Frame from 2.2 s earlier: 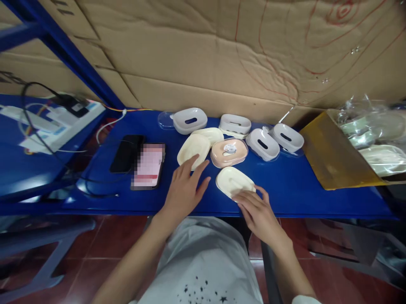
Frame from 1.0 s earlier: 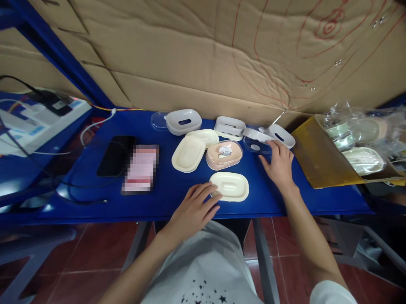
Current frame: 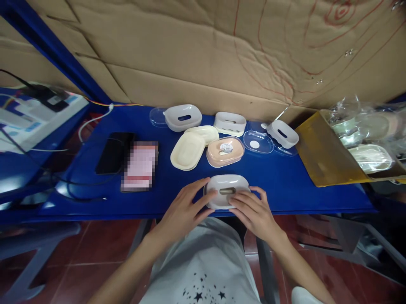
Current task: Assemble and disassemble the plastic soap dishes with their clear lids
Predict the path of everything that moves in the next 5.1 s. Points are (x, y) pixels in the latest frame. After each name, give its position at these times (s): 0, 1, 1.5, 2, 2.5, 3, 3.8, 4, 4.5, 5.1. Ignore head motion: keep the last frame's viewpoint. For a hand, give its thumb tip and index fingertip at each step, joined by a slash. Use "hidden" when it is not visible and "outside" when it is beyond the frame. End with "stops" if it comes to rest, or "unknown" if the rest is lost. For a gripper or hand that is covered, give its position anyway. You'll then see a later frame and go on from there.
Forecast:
grey slotted soap dish tray: (227, 191) (225, 192) (222, 192) (225, 193) (226, 194) (224, 191) (236, 164) stops
clear lid with sticker: (258, 143) (258, 143) (258, 143) (270, 149) (236, 203) (225, 188) (236, 161) stops
cream soap dish base: (187, 151) (187, 151) (187, 151) (187, 151) (187, 151) (187, 151) (187, 151) (187, 151) (187, 151) (186, 182)
grey slotted soap dish tray: (283, 133) (283, 133) (283, 133) (283, 133) (283, 133) (283, 133) (283, 133) (283, 133) (283, 140) (215, 210)
left hand: (212, 206)/(217, 192) (213, 209)/(216, 197) (208, 209)/(214, 200) (209, 202)/(218, 192) (216, 214)/(227, 202) (215, 206)/(219, 195) (217, 199)/(222, 193) (218, 197)/(222, 191) (215, 187)/(220, 173) (184, 198)/(176, 200)
right hand: (233, 209)/(228, 202) (232, 210)/(223, 204) (230, 210)/(222, 203) (276, 161)/(272, 158) (252, 183)/(244, 171) (239, 204)/(234, 194) (269, 164)/(267, 152) (274, 157)/(277, 147) (283, 158)/(284, 150) (232, 228)/(229, 221)

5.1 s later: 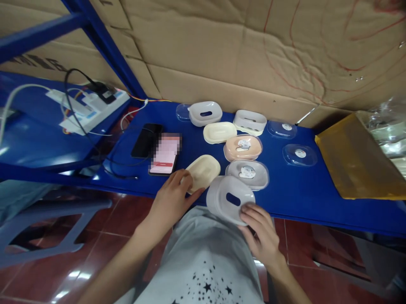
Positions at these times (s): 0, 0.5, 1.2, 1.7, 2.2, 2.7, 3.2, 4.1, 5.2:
cream soap dish base: (203, 173) (212, 168) hidden hidden hidden hidden hidden hidden hidden
grey slotted soap dish tray: (231, 199) (220, 186) (213, 179) (219, 184) (240, 189) (248, 192) (248, 192) (311, 159) (311, 159)
clear lid with sticker: (299, 155) (299, 155) (299, 155) (299, 155) (291, 187) (249, 188) (248, 188) (313, 156) (313, 156)
cream soap dish base: (219, 132) (219, 132) (219, 132) (219, 132) (219, 132) (219, 132) (219, 132) (219, 132) (218, 177)
pink soap dish: (243, 149) (243, 149) (243, 149) (243, 149) (243, 149) (243, 149) (243, 149) (243, 149) (250, 141)
clear lid with sticker: (244, 144) (244, 144) (244, 144) (244, 144) (244, 144) (244, 144) (244, 144) (244, 144) (254, 138)
left hand: (200, 187)/(193, 188) (203, 197)/(203, 172) (205, 196)/(205, 179) (207, 199)/(213, 187) (228, 202)/(233, 188) (235, 206)/(240, 180) (237, 207)/(242, 187) (239, 181)/(242, 159) (209, 191)/(213, 185)
right hand: (243, 224)/(241, 215) (241, 205)/(229, 195) (229, 194)/(219, 186) (287, 174)/(285, 160) (294, 204)/(301, 186) (252, 208)/(254, 187) (250, 209)/(255, 187) (277, 170)/(270, 155) (261, 151)/(256, 148)

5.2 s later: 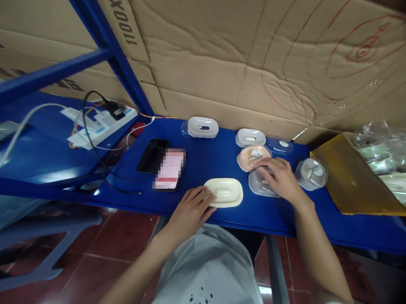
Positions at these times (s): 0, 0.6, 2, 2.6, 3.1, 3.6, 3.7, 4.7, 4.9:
grey slotted soap dish tray: (203, 127) (201, 127) (221, 194) (222, 196) (219, 203) (219, 197) (221, 196) stops
clear lid with sticker: (185, 128) (185, 128) (185, 128) (206, 152) (217, 198) (218, 193) (221, 194) stops
left hand: (213, 207)/(217, 201) (213, 210)/(216, 205) (211, 211)/(211, 196) (212, 211)/(212, 193) (212, 210)/(209, 183) (212, 213)/(213, 188) stops
right hand: (262, 167)/(257, 164) (213, 139)/(207, 131) (207, 159)/(200, 154) (209, 164)/(203, 144) (222, 215)/(210, 195) (224, 217)/(218, 189) (232, 215)/(231, 187) (237, 212)/(230, 197) (236, 213)/(231, 194)

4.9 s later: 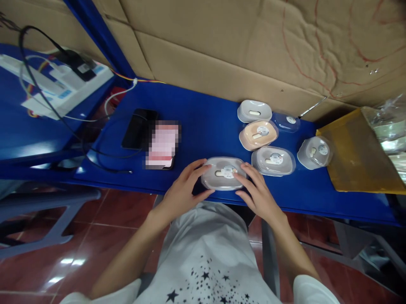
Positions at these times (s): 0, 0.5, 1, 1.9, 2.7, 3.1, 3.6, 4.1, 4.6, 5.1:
grey slotted soap dish tray: (224, 174) (226, 175) (224, 174) (223, 175) (224, 173) (224, 175) (224, 175) (224, 174) (213, 133) (206, 110)
clear lid with sticker: (225, 172) (227, 172) (226, 171) (224, 173) (225, 168) (226, 172) (225, 172) (225, 172) (214, 129) (207, 105)
left hand: (211, 188)/(210, 167) (212, 189)/(212, 166) (212, 189)/(212, 168) (211, 189)/(211, 170) (210, 184)/(212, 162) (213, 191)/(215, 168) (214, 189)/(213, 163) (215, 189)/(214, 167) (207, 148)/(204, 127) (219, 150)/(222, 136)
right hand: (237, 191)/(233, 174) (239, 190)/(235, 173) (237, 190)/(235, 173) (237, 187)/(236, 171) (240, 182)/(237, 164) (234, 189)/(233, 167) (235, 189)/(234, 169) (234, 189)/(232, 170) (272, 140)/(264, 127) (239, 123)/(238, 116)

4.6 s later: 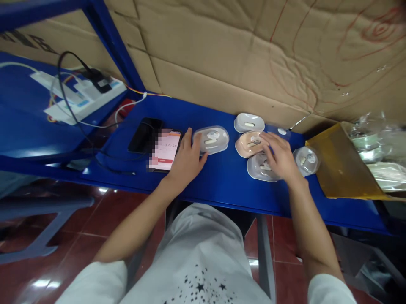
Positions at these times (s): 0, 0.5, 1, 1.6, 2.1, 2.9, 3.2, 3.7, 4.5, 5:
grey slotted soap dish tray: (211, 140) (204, 121) stops
clear lid with sticker: (212, 137) (205, 117) stops
cream soap dish base: hidden hidden (232, 136) (225, 140) (201, 176) (231, 196) hidden hidden hidden hidden
grey slotted soap dish tray: (249, 124) (242, 124) (232, 125) (245, 165) (243, 173) (236, 180) (230, 185) (229, 184) (228, 186) (229, 182)
left hand: (206, 154)/(204, 135) (217, 156)/(219, 144) (231, 144)/(235, 124) (216, 156)/(220, 155) (195, 192)/(190, 187) (224, 197)/(226, 183) (217, 202)/(218, 189) (216, 197)/(219, 187) (216, 198)/(217, 188) (216, 195)/(219, 183)
right hand: (263, 148)/(256, 136) (235, 133)/(235, 127) (232, 129)/(229, 129) (241, 188)/(234, 173) (235, 189)/(232, 178) (245, 201)/(244, 190) (241, 204)/(240, 195) (241, 201)/(237, 192) (260, 189)/(257, 176) (274, 146)/(278, 133)

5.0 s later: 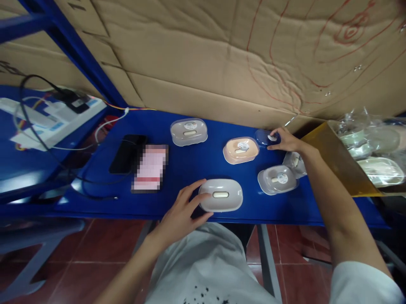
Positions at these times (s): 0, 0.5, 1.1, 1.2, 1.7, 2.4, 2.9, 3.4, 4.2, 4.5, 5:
grey slotted soap dish tray: (277, 180) (277, 180) (277, 180) (277, 180) (277, 184) (267, 169) stops
clear lid with sticker: (279, 178) (279, 178) (279, 178) (279, 178) (278, 181) (286, 148) (282, 157) (282, 157) (282, 157) (282, 157) hidden
grey slotted soap dish tray: (189, 133) (189, 133) (189, 133) (189, 133) (189, 133) (189, 133) (189, 133) (189, 133) (199, 135) (196, 135) (211, 127)
clear lid with sticker: (190, 128) (190, 128) (190, 128) (190, 128) (190, 128) (190, 128) (191, 123) (187, 123) (181, 122) hidden hidden
grey slotted soap dish tray: (221, 195) (221, 192) (219, 196) (220, 197) (212, 156) (224, 140) (224, 140) (224, 140) (224, 140) (221, 145) (235, 135)
clear lid with sticker: (267, 138) (266, 159) (221, 193) (221, 194) (212, 152) (226, 133) (229, 124) stops
pink soap dish: (240, 151) (240, 151) (240, 151) (240, 151) (240, 151) (240, 151) (240, 151) (240, 151) (253, 138) (271, 136) (271, 136)
clear lid with sticker: (242, 147) (242, 147) (242, 147) (242, 147) (242, 147) (242, 147) (253, 131) (264, 126) (274, 135) stops
left hand: (208, 211)/(210, 198) (211, 208)/(212, 185) (212, 209)/(213, 188) (212, 210)/(213, 188) (205, 167)/(198, 152) (225, 134)/(218, 127) (197, 135)/(195, 115) (196, 127)/(194, 117) (204, 139)/(204, 136) (199, 136)/(205, 125) (213, 134)/(215, 122)
right hand: (266, 149)/(268, 136) (266, 177)/(279, 161) (227, 209)/(230, 193) (226, 209)/(229, 192) (272, 198)/(278, 181) (273, 147)/(268, 142) (252, 141)/(251, 127) (261, 129)/(258, 123) (244, 142)/(238, 134) (226, 156)/(214, 148) (233, 137)/(239, 139)

